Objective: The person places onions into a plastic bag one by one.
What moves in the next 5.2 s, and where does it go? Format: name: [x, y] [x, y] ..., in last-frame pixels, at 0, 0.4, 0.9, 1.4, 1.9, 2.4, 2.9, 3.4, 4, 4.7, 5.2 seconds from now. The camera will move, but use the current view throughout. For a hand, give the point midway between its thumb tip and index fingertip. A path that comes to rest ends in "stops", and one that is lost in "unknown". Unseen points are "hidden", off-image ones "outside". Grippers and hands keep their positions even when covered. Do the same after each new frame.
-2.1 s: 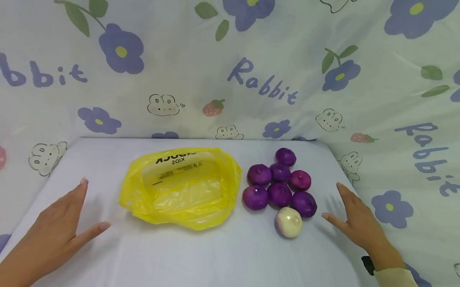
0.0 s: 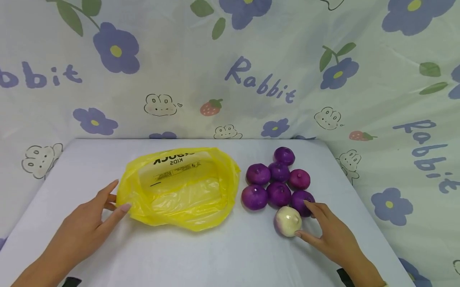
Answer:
yellow plastic bag: [180, 188] [180, 188] [181, 188] [183, 188] [183, 188] [183, 188] [184, 188] [185, 189] [188, 187] [190, 186] [192, 186]
white peeled onion: [287, 222] [287, 222] [287, 222] [287, 221] [287, 221] [286, 219] [276, 215] [263, 212] [245, 196] [218, 182] [199, 175]
left hand: [113, 195] [115, 193] [117, 196] [120, 197] [121, 196] [119, 193] [122, 194] [122, 194] [129, 192] [133, 193] [137, 191]
right hand: [294, 220] [289, 222] [283, 223] [281, 225] [281, 223] [280, 223] [269, 218] [256, 216] [238, 199] [212, 185] [192, 177]

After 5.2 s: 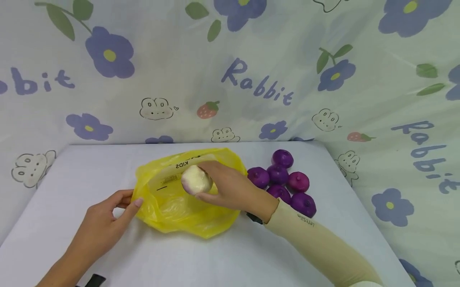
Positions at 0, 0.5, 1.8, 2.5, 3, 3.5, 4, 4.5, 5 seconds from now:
white peeled onion: [196, 180] [181, 178] [169, 178] stops
right hand: [189, 182] [173, 179] [160, 179] [162, 178] [171, 185] [184, 197] [202, 206] [239, 201] [252, 199]

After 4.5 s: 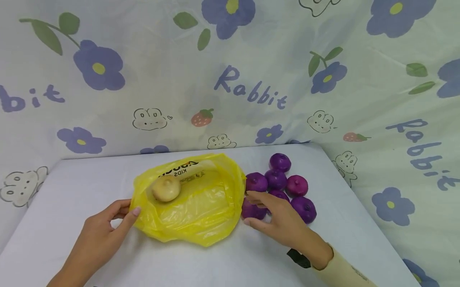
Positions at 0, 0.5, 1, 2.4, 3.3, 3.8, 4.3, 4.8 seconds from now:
purple onion: [253, 207] [253, 207] [253, 208] [254, 209] [244, 199] [228, 196] [219, 194] [208, 194]
right hand: [237, 209] [250, 206] [245, 209] [247, 211] [238, 203] [223, 199] [213, 197] [202, 197]

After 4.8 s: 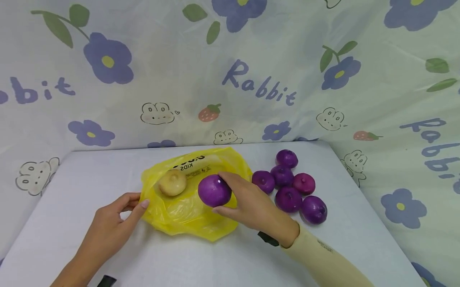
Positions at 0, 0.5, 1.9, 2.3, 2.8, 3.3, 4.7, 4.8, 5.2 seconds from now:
purple onion: [214, 191] [204, 184] [196, 175] [193, 175] stops
right hand: [208, 193] [197, 187] [191, 176] [188, 175] [187, 176] [189, 174] [197, 197] [202, 198] [215, 204]

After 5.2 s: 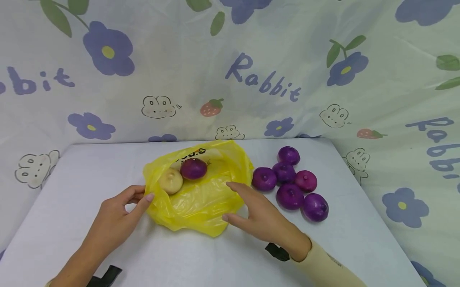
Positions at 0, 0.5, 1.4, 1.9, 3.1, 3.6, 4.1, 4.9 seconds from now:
right hand: [217, 201] [232, 209] [268, 213] [285, 209] [310, 208] stops

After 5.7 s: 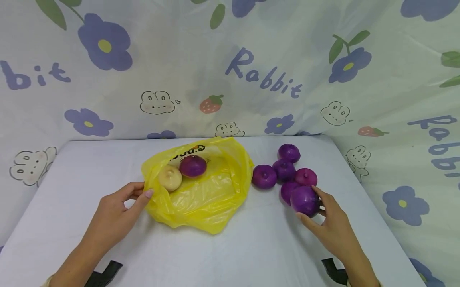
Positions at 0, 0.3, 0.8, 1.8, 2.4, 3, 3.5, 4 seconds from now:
purple onion: [305, 202] [296, 201] [276, 200] [226, 182] [221, 166] [216, 158] [213, 156] [211, 154]
left hand: [142, 190] [142, 189] [143, 190] [146, 192] [148, 192] [150, 191] [153, 191] [153, 188]
right hand: [299, 202] [289, 203] [268, 202] [219, 183] [213, 167] [209, 159] [205, 156] [206, 155]

